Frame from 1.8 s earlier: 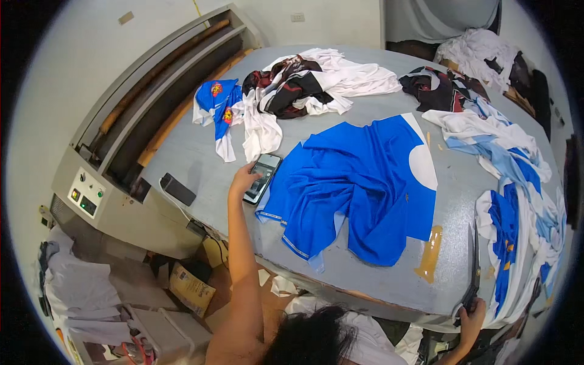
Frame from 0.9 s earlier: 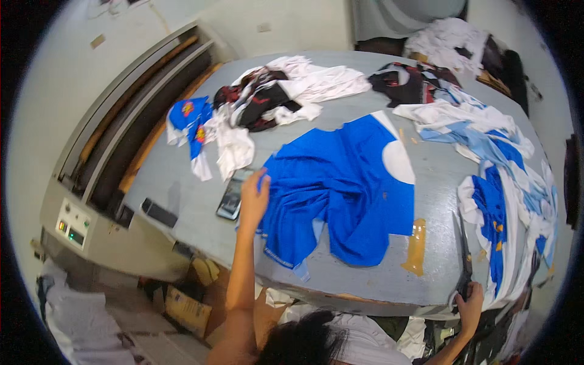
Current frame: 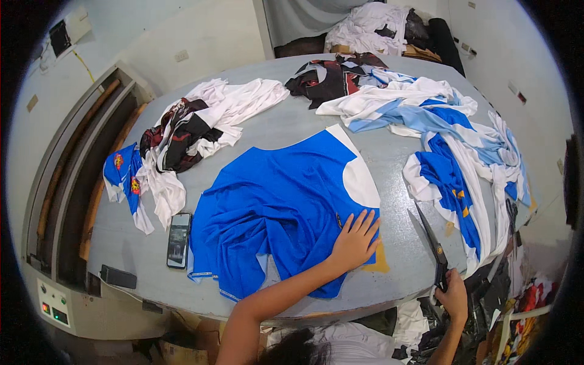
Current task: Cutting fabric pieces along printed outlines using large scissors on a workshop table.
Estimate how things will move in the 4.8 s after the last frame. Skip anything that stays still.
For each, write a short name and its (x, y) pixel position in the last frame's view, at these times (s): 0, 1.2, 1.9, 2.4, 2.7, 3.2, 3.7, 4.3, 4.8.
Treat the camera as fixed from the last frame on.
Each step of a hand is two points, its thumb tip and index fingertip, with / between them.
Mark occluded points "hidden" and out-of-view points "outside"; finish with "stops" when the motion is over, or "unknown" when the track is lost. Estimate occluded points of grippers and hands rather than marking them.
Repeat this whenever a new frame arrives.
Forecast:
blue jersey panel with round emblem: (285, 208) (284, 210) (286, 222) (288, 233) (293, 233) (283, 233) (284, 231) hidden hidden
large black tailor's scissors: (438, 253) (437, 253) (437, 253) (434, 280) (423, 301) (422, 295) (411, 289) stops
left hand: (378, 241)/(378, 220) (375, 243)/(376, 221) (374, 276)/(376, 251) (295, 224)/(284, 203) (299, 219)/(291, 196) (349, 281)/(342, 241) (348, 285)/(336, 239) unknown
right hand: (439, 290)/(449, 277) (440, 287)/(448, 275) (440, 287)/(451, 273) (441, 311)/(449, 295) (440, 334)/(440, 321) (450, 323)/(449, 310) (435, 311)/(432, 301) (430, 317)/(431, 299) (426, 312)/(436, 299)

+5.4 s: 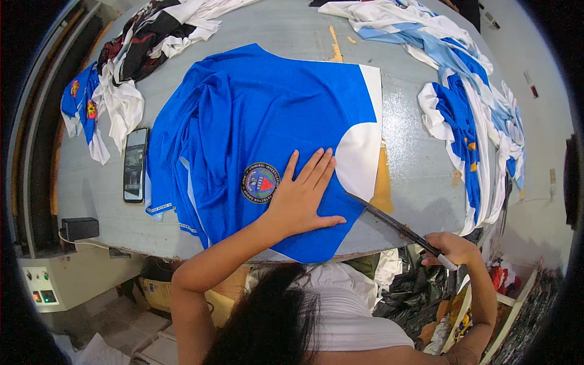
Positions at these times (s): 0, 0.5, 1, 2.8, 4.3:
large black tailor's scissors: (407, 233) (410, 233) (409, 236) (385, 231) (358, 223)
right hand: (424, 265)/(431, 252) (426, 264)/(431, 255) (424, 267)/(431, 260) (394, 276)/(410, 274) (355, 268)/(363, 274)

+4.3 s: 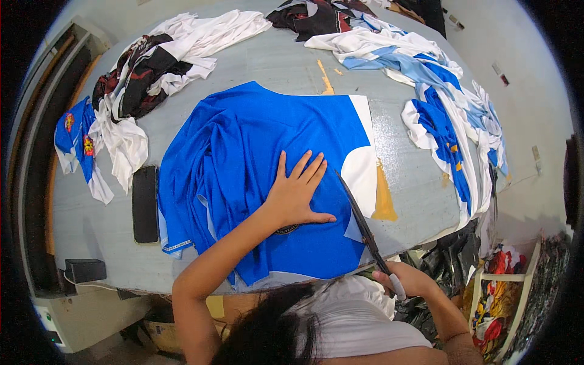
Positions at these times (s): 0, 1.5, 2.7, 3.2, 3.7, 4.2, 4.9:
blue jersey panel with round emblem: (260, 178) (264, 182) (254, 176) (252, 178) (255, 178) (259, 185) (265, 194)
large black tailor's scissors: (367, 235) (370, 238) (357, 202) (356, 202) (357, 202) (357, 197) (354, 192)
left hand: (331, 219)/(323, 162) (351, 161)/(354, 141) (327, 183)/(314, 131) (327, 182)/(312, 129) (330, 182)/(306, 129) unknown
right hand: (373, 275)/(379, 281) (373, 279)/(383, 287) (361, 238)/(375, 244) (359, 238)/(378, 245) (361, 238)/(379, 246) (361, 230)/(378, 238) (357, 226)/(378, 233)

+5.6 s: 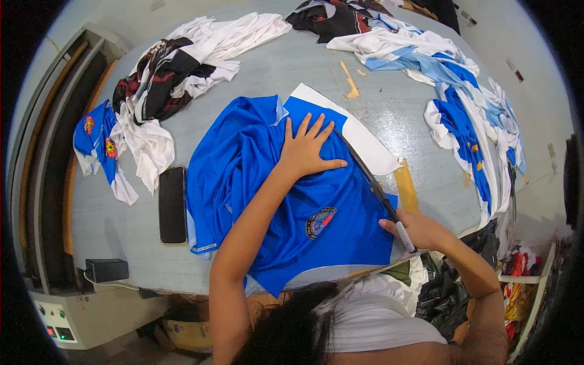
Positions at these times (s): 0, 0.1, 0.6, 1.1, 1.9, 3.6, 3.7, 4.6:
large black tailor's scissors: (378, 190) (377, 190) (378, 190) (377, 188) (368, 178) (364, 171) (363, 170) (419, 225)
rounded white fabric scrap: (370, 149) (370, 149) (370, 149) (370, 149) (370, 149) (370, 149) (370, 149) (461, 206)
right hand: (381, 223)/(402, 227) (381, 223)/(402, 226) (381, 224)/(400, 228) (381, 221)/(401, 230) (366, 204)/(390, 215) (361, 198)/(387, 219) (360, 197)/(387, 218) (410, 237)/(396, 255)

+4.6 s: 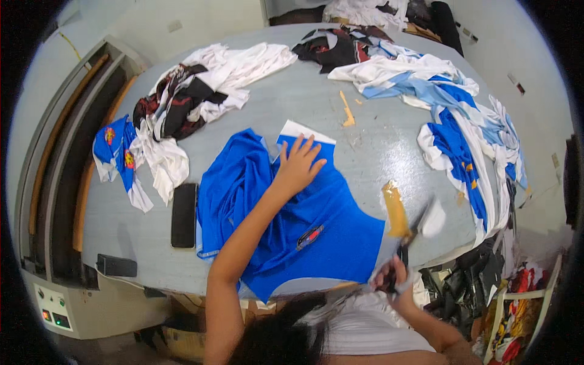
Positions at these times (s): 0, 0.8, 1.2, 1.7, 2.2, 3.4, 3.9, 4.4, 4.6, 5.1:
blue jersey panel with round emblem: (287, 219) (286, 209) (291, 201) (284, 202) (278, 204) hidden (272, 205) stops
large black tailor's scissors: (408, 242) (450, 212) (441, 212) (421, 246) (404, 224) (384, 202) (382, 200) (377, 193) (369, 183) (357, 172)
left hand: (328, 169)/(320, 147) (362, 176)/(346, 159) (381, 167)/(379, 148) (291, 155)/(284, 142) (348, 170)/(340, 144) unknown
right hand: (399, 254)/(385, 271) (439, 243)/(443, 245) (434, 243)/(443, 238) (421, 280)/(424, 272) (413, 246)/(409, 255) (392, 229)/(400, 237) (390, 226)/(398, 235) (384, 218)/(398, 230) (378, 207)/(396, 226) (365, 196)/(388, 214)

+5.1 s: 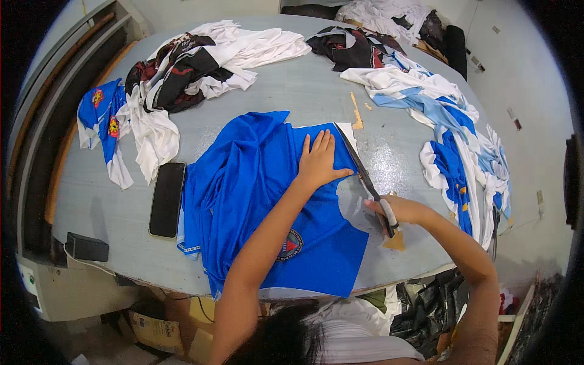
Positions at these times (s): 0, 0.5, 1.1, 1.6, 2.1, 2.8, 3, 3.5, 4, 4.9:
blue jersey panel with round emblem: (267, 198) (269, 198) (267, 199) (270, 199) (266, 195) (438, 264) (425, 254) (349, 110) (395, 59) (395, 59)
large black tailor's scissors: (365, 178) (362, 166) (389, 248) (436, 222) (428, 220) (486, 240) (486, 240) (452, 230) (452, 227) (447, 257)
white fabric with blue panel and yellow lettering: (453, 173) (453, 173) (453, 173) (453, 173) (453, 173) (453, 173) (453, 173) (453, 173) (453, 173) (432, 179)
right hand: (366, 203)/(385, 224) (361, 188)/(380, 212) (381, 265)/(378, 278) (425, 256)/(432, 257) (420, 248)/(431, 239) (414, 275)/(426, 230) (413, 274)/(413, 241) (432, 266)/(428, 254) (431, 252)/(437, 242) (418, 285)/(422, 274)

